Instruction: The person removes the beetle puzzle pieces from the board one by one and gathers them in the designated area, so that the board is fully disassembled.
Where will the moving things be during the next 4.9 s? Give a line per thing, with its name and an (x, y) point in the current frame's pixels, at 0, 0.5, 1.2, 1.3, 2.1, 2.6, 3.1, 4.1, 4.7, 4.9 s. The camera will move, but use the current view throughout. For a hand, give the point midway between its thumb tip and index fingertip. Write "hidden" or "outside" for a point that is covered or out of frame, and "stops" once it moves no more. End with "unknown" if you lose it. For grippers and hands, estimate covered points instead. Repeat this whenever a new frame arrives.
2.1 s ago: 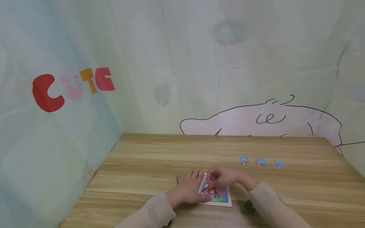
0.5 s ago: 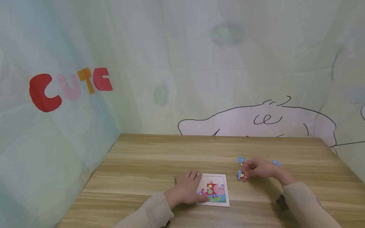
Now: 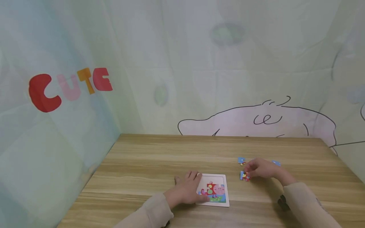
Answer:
right hand: (238, 175) (238, 174) (234, 169) (231, 168) (208, 178) (205, 184) stops

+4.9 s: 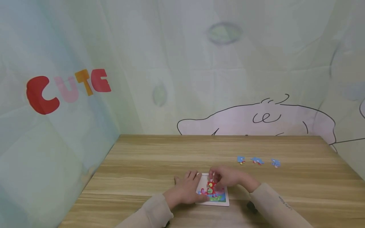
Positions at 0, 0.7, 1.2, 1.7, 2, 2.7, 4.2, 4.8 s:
red spotted puzzle piece: (211, 187) (211, 187) (212, 185) (224, 179) (238, 174) (257, 175) (263, 176) (262, 176)
right hand: (206, 183) (205, 181) (207, 179) (218, 173) (231, 170) (250, 171) (255, 172) (254, 169)

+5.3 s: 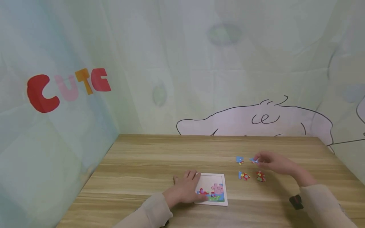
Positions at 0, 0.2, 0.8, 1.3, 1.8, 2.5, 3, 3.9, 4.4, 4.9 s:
right hand: (247, 163) (243, 162) (224, 168) (213, 175) (209, 183) (211, 187) (211, 187) (211, 185) (212, 183) (212, 182)

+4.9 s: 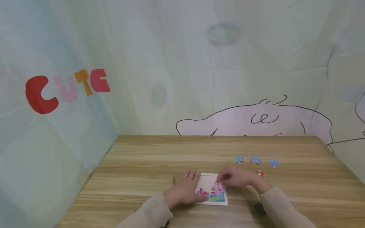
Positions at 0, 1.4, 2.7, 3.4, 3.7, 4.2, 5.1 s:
pink puzzle piece: (218, 187) (257, 177) (280, 179) stops
right hand: (212, 182) (250, 172) (273, 174) (273, 174) (273, 175) (261, 166) (204, 183)

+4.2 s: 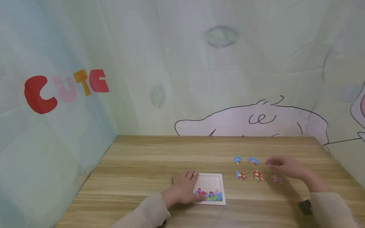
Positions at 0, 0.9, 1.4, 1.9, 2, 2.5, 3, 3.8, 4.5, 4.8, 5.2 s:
right hand: (258, 165) (202, 182) (196, 190) (195, 193) (195, 193) (195, 193) (196, 193) (197, 190) stops

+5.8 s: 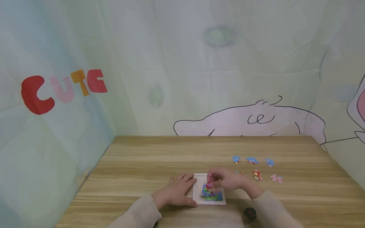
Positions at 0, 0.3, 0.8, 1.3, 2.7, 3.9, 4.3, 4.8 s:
blue, green and magenta corner puzzle piece: (207, 188) (218, 185) (235, 186) (242, 190) (244, 192) stops
right hand: (202, 183) (214, 180) (230, 181) (236, 184) (236, 188) (218, 181) (209, 185) (201, 192)

